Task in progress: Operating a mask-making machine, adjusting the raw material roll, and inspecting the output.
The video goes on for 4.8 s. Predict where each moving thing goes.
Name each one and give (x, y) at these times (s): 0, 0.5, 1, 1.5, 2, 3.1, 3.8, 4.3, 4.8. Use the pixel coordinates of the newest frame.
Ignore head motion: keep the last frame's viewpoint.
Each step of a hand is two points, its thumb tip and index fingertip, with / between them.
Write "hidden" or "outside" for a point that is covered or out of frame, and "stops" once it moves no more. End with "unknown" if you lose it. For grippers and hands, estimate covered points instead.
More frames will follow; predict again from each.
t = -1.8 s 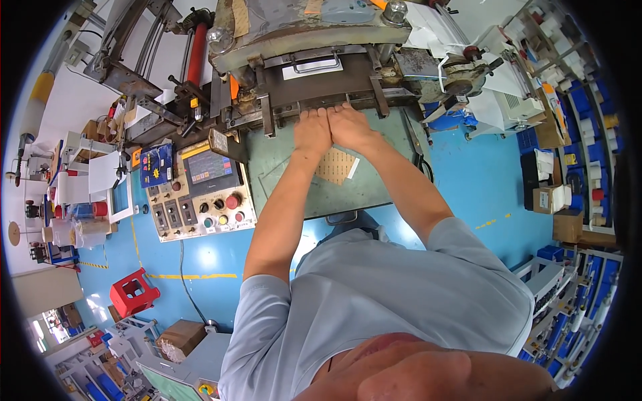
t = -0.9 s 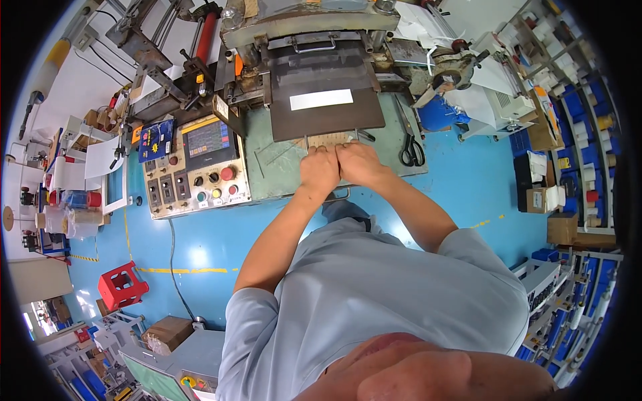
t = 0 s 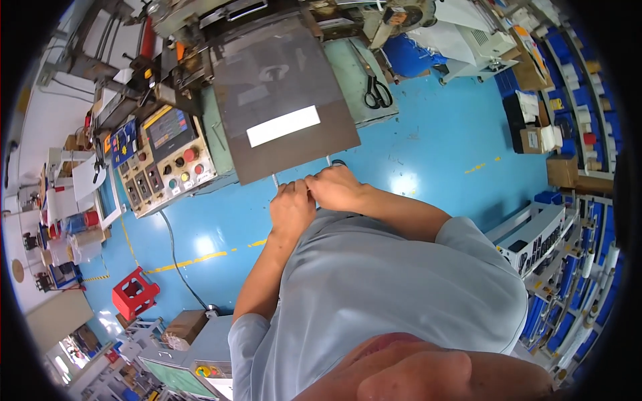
black utility knife: hidden hidden hidden hidden (406, 61) (282, 42) (202, 100) (136, 108) (119, 198)
left hand: (307, 194)/(303, 192) (292, 205)/(288, 196) (295, 202)/(289, 204) (270, 235)/(267, 237) (220, 223)/(224, 227) (126, 186)/(133, 185) (62, 156)/(67, 151) (42, 144)/(50, 134) (36, 137)/(42, 127)
right hand: (317, 192)/(316, 186) (364, 109)/(361, 110) (338, 86)/(333, 77) (345, 75)/(341, 71) (398, 82)/(398, 69) (267, 78)/(269, 50) (186, 140)/(185, 118) (116, 143)/(121, 127) (62, 178)/(67, 166)

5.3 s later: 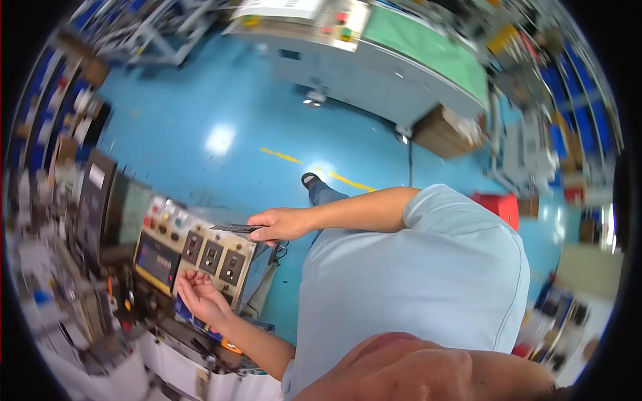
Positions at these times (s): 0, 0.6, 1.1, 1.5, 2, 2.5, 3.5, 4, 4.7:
black utility knife: (237, 229) (399, 176) (477, 136) (475, 128) (480, 126) (477, 126) (427, 80) (247, 59) (103, 122)
left hand: (180, 283)/(183, 273) (327, 182)/(326, 177) (431, 130)/(425, 128) (434, 129)/(427, 126) (455, 135)/(447, 132) (458, 134)/(451, 132) (409, 106)/(409, 110) (242, 108)/(240, 110) (112, 141)/(110, 145)
right hand: (252, 238)/(255, 243) (400, 190)/(394, 194) (467, 134)/(467, 135) (463, 126)/(467, 127) (467, 128)/(472, 129) (465, 126)/(470, 129) (424, 101)/(419, 96) (248, 95)/(244, 85) (112, 133)/(111, 136)

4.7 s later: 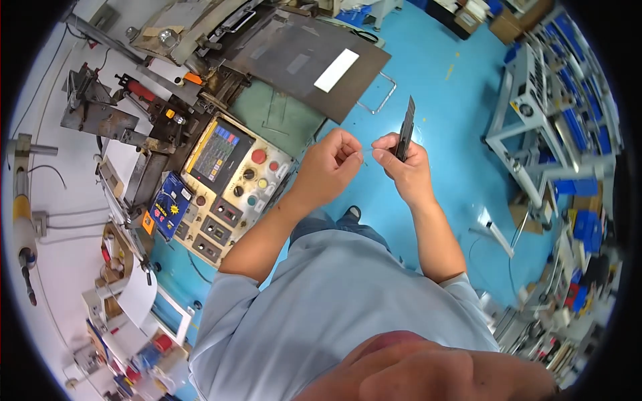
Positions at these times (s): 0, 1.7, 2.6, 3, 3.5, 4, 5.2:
black utility knife: (405, 131) outside (266, 8) (265, 9) (262, 8) (269, 9) (342, 39)
clear plastic film sheet: (284, 50) (302, 39) (294, 39) (293, 39) (293, 38) (295, 39) (298, 52)
left hand: (359, 157)/(356, 150) (263, 19)/(264, 17) (254, 28)/(257, 26) unknown
right hand: (376, 154)/(374, 148) (329, 2)/(328, 3) (274, 14)/(269, 15) (271, 15)/(267, 15) (269, 15)/(264, 12) (282, 16)/(275, 19) (347, 47)/(343, 43)

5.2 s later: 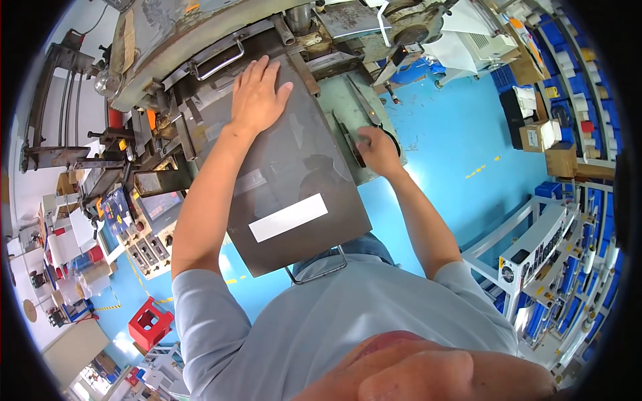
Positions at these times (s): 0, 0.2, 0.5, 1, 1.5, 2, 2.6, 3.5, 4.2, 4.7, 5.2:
dark plate with metal handle and white label: (281, 165) (281, 165) (281, 165) (278, 156) (278, 158) (263, 153) (261, 162) (248, 158) (240, 137) (237, 130) (241, 100)
clear plastic film sheet: (275, 142) (258, 137) stops
long steel ruler: hidden hidden (335, 60) (351, 74) (399, 120) (288, 82) (254, 79) (247, 86) (283, 63) (316, 91) (362, 130)
left hand: (288, 84)/(277, 60) (295, 88)/(282, 63) (280, 228)/(276, 226) (315, 269)/(323, 266) (330, 253)/(340, 273) (322, 239)/(325, 258) (323, 241)/(319, 255) (307, 213)/(313, 233) (284, 162)/(299, 185) (306, 156)/(297, 166) (301, 122)/(297, 132)
right hand: (360, 140)/(361, 129) (353, 79)/(351, 80) (348, 57)/(346, 60) (355, 69)/(354, 67) (434, 174)/(430, 173) (330, 93)/(322, 90) (271, 90)/(272, 73) (261, 97)/(267, 77) (291, 69)/(298, 53) (352, 118)/(362, 111) (418, 182)/(427, 179)

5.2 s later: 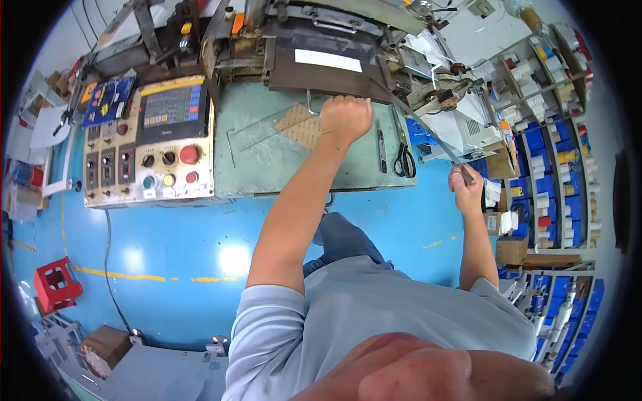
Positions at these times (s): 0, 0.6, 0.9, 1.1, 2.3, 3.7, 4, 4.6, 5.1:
dark plate with metal handle and white label: (328, 62) (328, 50) (325, 45) stops
long steel ruler: (421, 122) (442, 137) (442, 138) (435, 142) (390, 115) hidden hidden hidden hidden
left hand: (368, 103)/(357, 112) (355, 83)/(344, 91) (353, 75)/(342, 84) (351, 68)/(339, 77) (353, 72)/(349, 85) (127, 28)/(124, 26) (132, 34)/(130, 30) (105, 50)/(98, 45) (194, 174)/(180, 174)
right hand: (452, 172)/(452, 179) (467, 187)/(455, 200) (463, 187)/(450, 201) (451, 187)/(439, 200) (398, 107)/(391, 110) (395, 129)/(390, 132) (397, 203)/(395, 205) (432, 210)/(427, 213) (463, 96)/(460, 95)

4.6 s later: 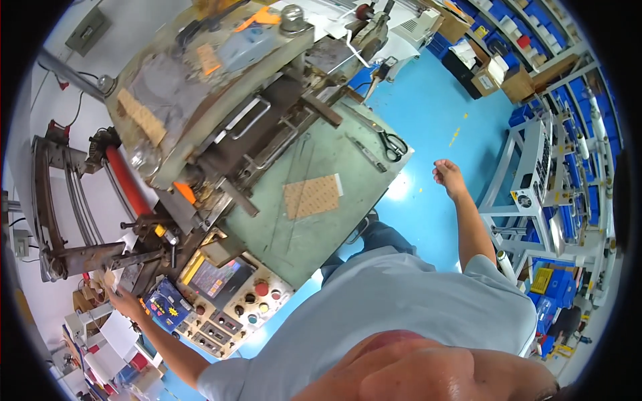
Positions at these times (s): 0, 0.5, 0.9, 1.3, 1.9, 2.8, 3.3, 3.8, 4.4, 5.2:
bunch of white paper scraps and strips: (336, 22) (336, 22) (336, 22) (315, 31) (317, 28) (312, 24) (314, 30) (311, 20) (313, 13) (307, 16)
left hand: (118, 285)/(108, 286) (272, 296)/(263, 301) (319, 256)/(308, 262) (346, 237)/(336, 249) (289, 285)/(280, 302) (271, 283)/(266, 299) (271, 288)/(265, 305) (274, 287)/(267, 305) (268, 289)/(264, 304) (267, 287)/(264, 303)
right hand: (437, 160)/(435, 164) (390, 42)/(386, 42) (345, 32)/(338, 25) (320, 28)/(298, 17) (317, 24)/(303, 16) (314, 15)/(308, 15) (317, 23)/(311, 24) (311, 19)/(303, 22) (311, 9)/(306, 12) (307, 16)/(299, 19)

